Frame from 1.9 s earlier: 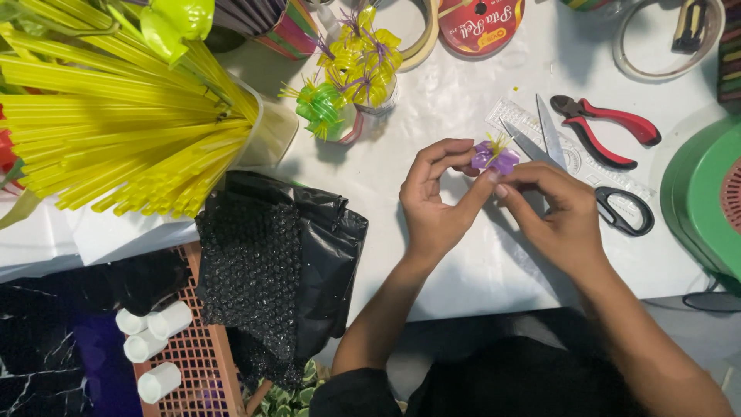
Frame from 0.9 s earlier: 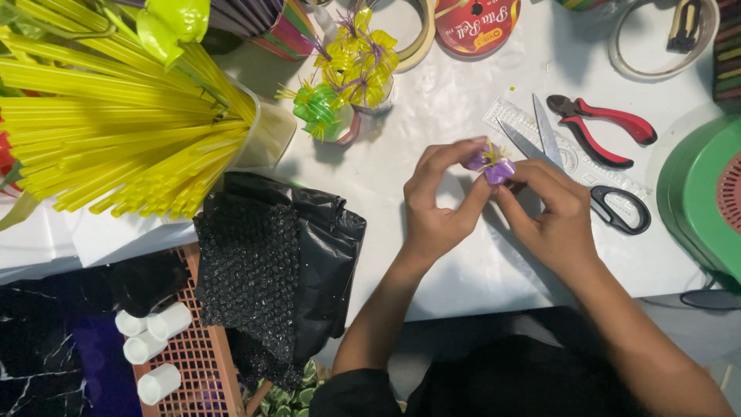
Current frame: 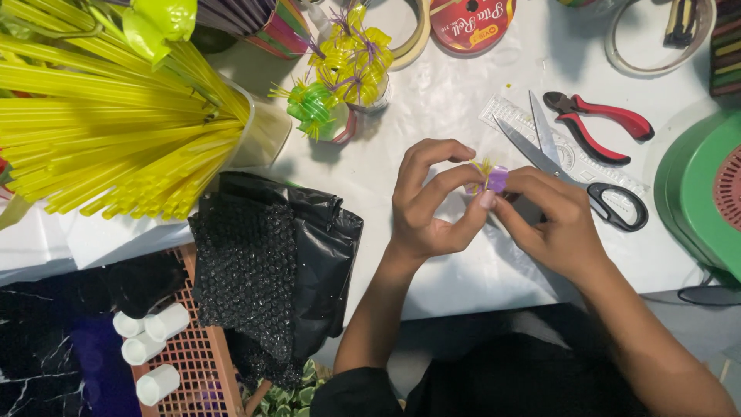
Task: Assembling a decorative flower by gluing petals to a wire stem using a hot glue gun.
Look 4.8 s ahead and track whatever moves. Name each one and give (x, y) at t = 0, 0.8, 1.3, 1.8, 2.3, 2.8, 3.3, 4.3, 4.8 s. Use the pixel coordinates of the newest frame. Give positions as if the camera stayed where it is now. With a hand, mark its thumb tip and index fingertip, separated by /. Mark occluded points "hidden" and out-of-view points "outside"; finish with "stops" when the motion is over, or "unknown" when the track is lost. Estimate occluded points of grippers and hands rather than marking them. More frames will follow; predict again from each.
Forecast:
purple flower with yellow stamens: (492, 177) (496, 181) (498, 178) (497, 175) (491, 179) (492, 177) (499, 166) (512, 164) (512, 162)
left hand: (489, 188)/(482, 174) (486, 176)/(480, 162) (491, 184)/(486, 177) (488, 179)/(479, 179) (467, 176)/(467, 169) (477, 178)/(479, 173) (496, 186)/(497, 163) (507, 207)/(502, 161) (503, 205)/(493, 167)
right hand: (490, 194)/(490, 191) (498, 192)/(496, 186) (501, 192)/(498, 187) (503, 193)/(502, 183) (498, 196)/(497, 185) (500, 196)/(495, 187) (507, 188)/(504, 183) (513, 183)/(511, 174) (513, 184)/(512, 179)

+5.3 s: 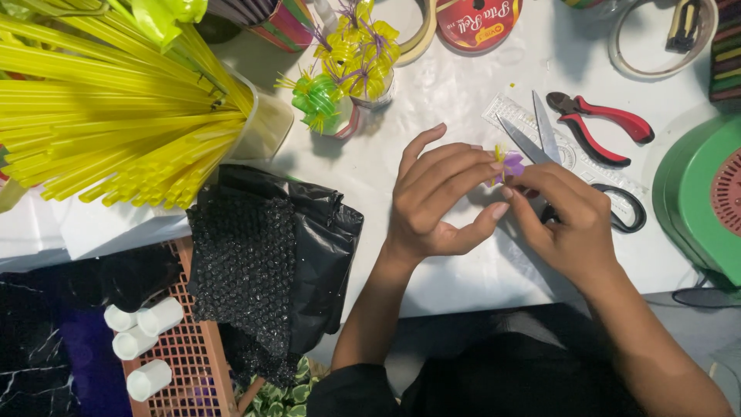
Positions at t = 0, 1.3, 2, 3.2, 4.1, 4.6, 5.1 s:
left hand: (502, 194)/(499, 169) (497, 178)/(502, 178) (500, 181)/(484, 178) (501, 183)/(467, 165) (498, 182)/(471, 165) (503, 182)/(472, 168) (501, 182)/(465, 171)
right hand: (510, 186)/(511, 181) (519, 182)/(519, 176) (518, 180)/(518, 175) (510, 183)/(512, 179) (509, 183)/(511, 176) (503, 187)/(506, 188) (491, 199)/(500, 203)

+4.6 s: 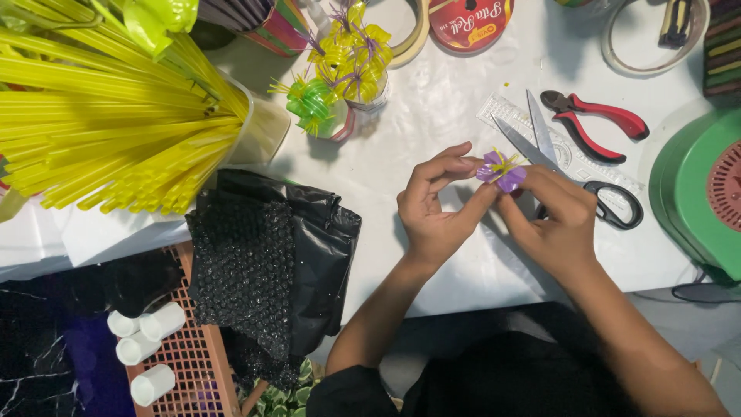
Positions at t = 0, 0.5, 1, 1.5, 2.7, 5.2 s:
purple flower with yellow stamens: (501, 171) (497, 170) (499, 169) (495, 169) (502, 186) (521, 214)
left hand: (498, 180)/(467, 167) (496, 181)/(460, 171) (497, 180)/(465, 175) (494, 179)/(461, 172) (490, 196)/(460, 170) (505, 230)/(469, 204)
right hand: (499, 186)/(502, 186) (487, 198)/(497, 201) (490, 192)/(494, 195) (489, 189)/(493, 191) (501, 195)/(510, 195) unknown

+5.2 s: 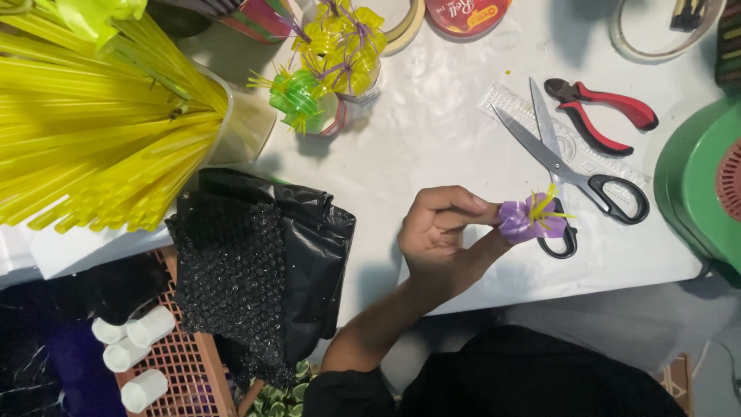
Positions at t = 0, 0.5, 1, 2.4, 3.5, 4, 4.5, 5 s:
purple flower with yellow stamens: (533, 217) (500, 177) (498, 180) (498, 184) stops
black hot glue gun: hidden (691, 210) (625, 208) (617, 206) stops
left hand: (516, 234)/(477, 206) (498, 202)/(464, 191) (493, 202)/(460, 192) stops

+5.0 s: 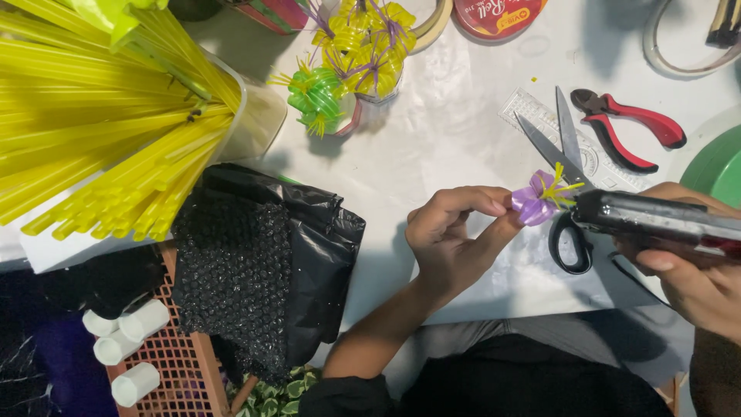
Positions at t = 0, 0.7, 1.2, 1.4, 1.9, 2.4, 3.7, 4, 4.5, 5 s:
purple flower with yellow stamens: (540, 198) (538, 195) (536, 198) (530, 197) (538, 182) (542, 206) (545, 208) stops
black hot glue gun: (658, 221) (670, 219) (659, 233) (657, 234) (682, 230) (667, 233) stops
left hand: (524, 215)/(495, 208) (522, 214)/(492, 206) (515, 214)/(488, 204) (515, 220)/(490, 195) (522, 201)/(520, 185) (523, 217)/(527, 202) (525, 216)/(531, 205) stops
right hand: (647, 244)/(626, 235) (659, 247)/(635, 230) (650, 259)/(624, 230) (645, 264)/(617, 224) (674, 267)/(619, 222) (668, 271)/(625, 231) (654, 262)/(626, 221) (655, 265)/(626, 229) (651, 260)/(628, 232) (652, 259)/(628, 239)

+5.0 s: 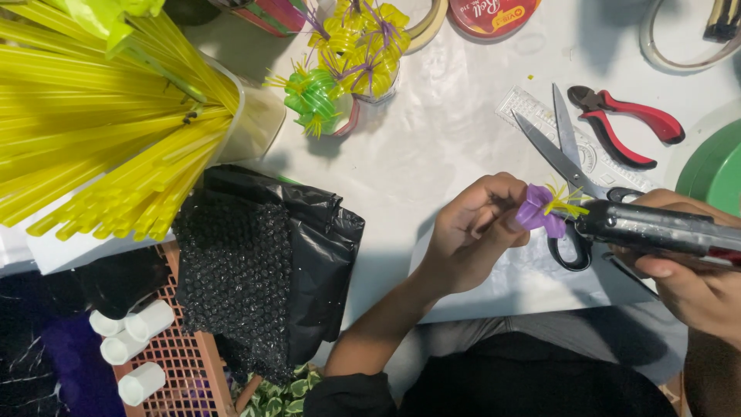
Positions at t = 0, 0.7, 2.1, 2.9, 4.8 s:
purple flower with yellow stamens: (543, 210) (543, 209) (542, 209) (538, 210) (508, 170)
left hand: (520, 218)/(528, 206) (520, 217)/(527, 207) (520, 215)/(528, 204) (515, 216)/(527, 211) (497, 181)/(502, 165)

